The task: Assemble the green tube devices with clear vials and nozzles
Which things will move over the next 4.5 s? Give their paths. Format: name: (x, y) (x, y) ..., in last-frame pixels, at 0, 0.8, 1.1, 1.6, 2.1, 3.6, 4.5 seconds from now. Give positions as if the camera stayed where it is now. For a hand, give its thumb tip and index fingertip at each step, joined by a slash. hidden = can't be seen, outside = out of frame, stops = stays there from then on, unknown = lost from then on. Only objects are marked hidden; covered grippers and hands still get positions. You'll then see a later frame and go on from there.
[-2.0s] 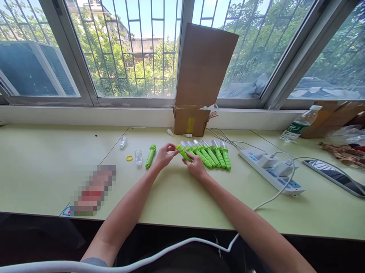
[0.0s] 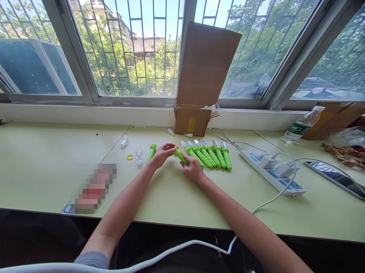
left hand: (176, 149)/(175, 147) (179, 149)/(179, 146) (177, 148)/(178, 145) (174, 147)/(176, 145) (174, 147)/(174, 147) (171, 151)/(172, 151) (173, 151)/(172, 153)

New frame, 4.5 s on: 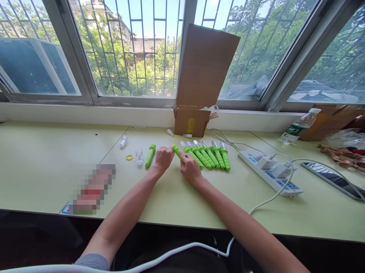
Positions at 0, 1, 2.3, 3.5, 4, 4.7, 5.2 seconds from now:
left hand: (172, 151)/(171, 154) (174, 150)/(174, 147) (177, 150)/(174, 146) (177, 150)/(173, 146) (177, 149)/(173, 146) (177, 150)/(174, 146) (177, 151)/(174, 149)

